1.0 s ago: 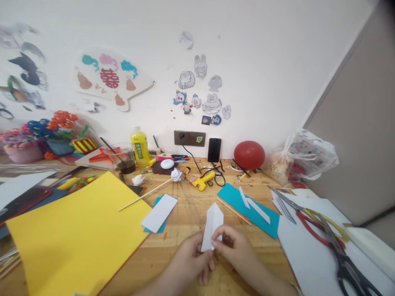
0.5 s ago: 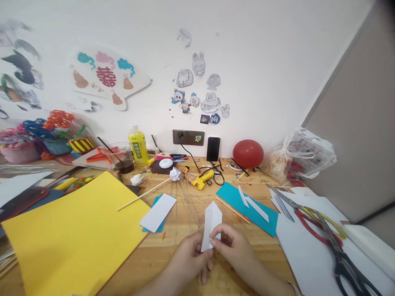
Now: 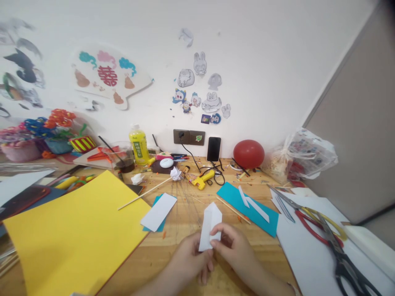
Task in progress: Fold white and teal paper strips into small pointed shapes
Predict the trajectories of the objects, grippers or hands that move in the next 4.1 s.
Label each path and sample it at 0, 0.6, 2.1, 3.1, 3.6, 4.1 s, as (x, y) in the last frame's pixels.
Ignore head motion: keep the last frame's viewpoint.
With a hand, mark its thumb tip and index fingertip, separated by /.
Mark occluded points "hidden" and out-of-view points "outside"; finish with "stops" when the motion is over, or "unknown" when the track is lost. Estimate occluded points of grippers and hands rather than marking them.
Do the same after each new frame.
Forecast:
white folded paper strip: (210, 226) (211, 227) (214, 252) (220, 265) stops
left hand: (218, 248)/(213, 247) (218, 246)/(214, 248) (213, 244)/(209, 256) (215, 242)/(211, 260) (213, 240)/(208, 258) (213, 239)/(208, 252)
right hand: (215, 244)/(212, 238) (215, 244)/(213, 241) (216, 241)/(211, 239) (218, 246)/(212, 249) stops

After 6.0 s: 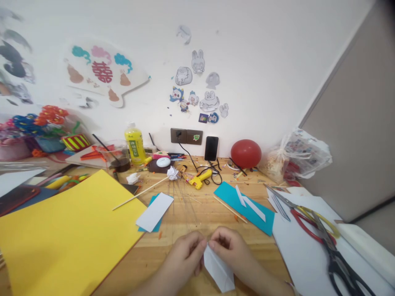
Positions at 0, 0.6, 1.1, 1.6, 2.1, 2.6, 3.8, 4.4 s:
white folded paper strip: (218, 268) (215, 265) (214, 263) (208, 241) (209, 244) (209, 240) (208, 236) (208, 236)
left hand: (207, 239)/(204, 257) (206, 238)/(202, 258) (210, 243)/(204, 254) (195, 235)/(200, 236) (201, 262)/(200, 256) (199, 248)/(197, 254) (195, 241)/(196, 250) (194, 240)/(195, 248)
right hand: (210, 243)/(214, 249) (209, 242)/(215, 247) (211, 239)/(212, 247) (216, 248)/(221, 248) (217, 258)/(218, 250) (223, 248)/(222, 249) (222, 237)/(222, 241) (223, 237)/(223, 240)

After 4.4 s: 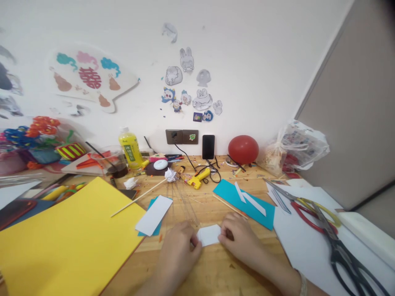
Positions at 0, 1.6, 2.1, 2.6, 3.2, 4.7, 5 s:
white folded paper strip: (209, 235) (210, 234) (202, 237) (218, 230) (215, 237) stops
left hand: (195, 241)/(196, 249) (188, 238)/(191, 240) unknown
right hand: (225, 235)/(225, 238) (236, 238)/(224, 241) (222, 261)/(213, 269) (234, 234)/(223, 233) (229, 237)/(228, 243) (227, 243)/(224, 247) (230, 240)/(227, 242)

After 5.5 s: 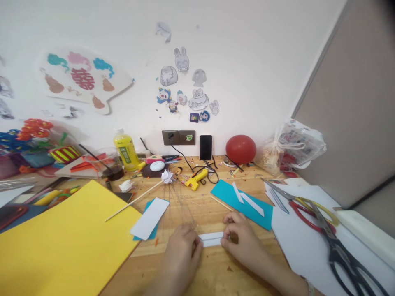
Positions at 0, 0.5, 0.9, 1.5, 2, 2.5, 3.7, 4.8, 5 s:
white folded paper strip: (211, 239) (211, 239) (210, 238) (211, 239) (210, 239) (212, 242) (214, 247) (212, 251) (212, 251)
left hand: (197, 240)/(200, 249) (195, 242)/(196, 241) (195, 241)/(196, 240) (194, 242)/(194, 242) (203, 245)/(212, 240) (201, 242)/(206, 243) (205, 250)/(199, 256) (208, 252)/(206, 266) (209, 253)/(205, 266)
right hand: (229, 239)/(226, 243) (230, 238)/(223, 235) (211, 247)/(208, 235) (233, 243)/(218, 246) (230, 244)/(219, 247) (222, 239)/(219, 242) (219, 246)/(222, 251) (212, 250)/(212, 255) (212, 250)/(212, 256)

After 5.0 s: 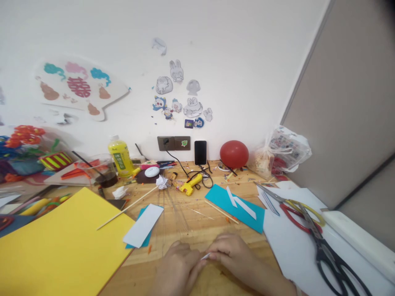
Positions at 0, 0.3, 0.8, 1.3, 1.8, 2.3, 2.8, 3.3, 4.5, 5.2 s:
white folded paper strip: (206, 257) (205, 248) (208, 243) (209, 249) (206, 254) (207, 251) (207, 254) (205, 246) (241, 206) (242, 208)
small teal paper strip: (146, 240) (146, 240) (146, 240) (146, 240) (146, 240) (146, 240) (146, 240) (146, 240) (146, 240) (147, 227)
left hand: (203, 259)/(199, 272) (198, 252)/(197, 267) (195, 249)/(193, 262) (198, 254)/(197, 265) (199, 255)/(197, 268) (198, 254)/(190, 269) (198, 258)/(195, 268) (198, 250)/(197, 267) (149, 224)/(142, 229) (145, 215)/(142, 206)
right hand: (206, 255)/(206, 262) (213, 245)/(212, 251) (216, 241)/(213, 244) (211, 253)/(211, 254) (209, 253)/(210, 260) (214, 250)/(212, 259) (216, 249)/(214, 256) (219, 234)/(213, 221) (242, 207)/(239, 204) (240, 210)/(236, 210)

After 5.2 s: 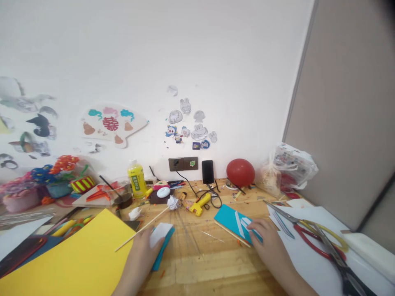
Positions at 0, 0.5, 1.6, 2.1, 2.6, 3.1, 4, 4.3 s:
small teal paper strip: (163, 247) (159, 247) (216, 279) (213, 274) (215, 272) (218, 259) (214, 261) (214, 261)
left hand: (159, 236)/(155, 227) (140, 240)/(148, 230) (216, 262)/(216, 263) (223, 274)/(220, 265) (217, 282)/(217, 282) (213, 266)/(206, 263) (212, 264)/(208, 264) (213, 262)/(209, 265)
right hand: (252, 231)/(247, 232) (252, 233)/(247, 235) (221, 273)/(227, 281) (223, 259)/(221, 254) (227, 260)/(228, 256) (227, 254)/(230, 253) stops

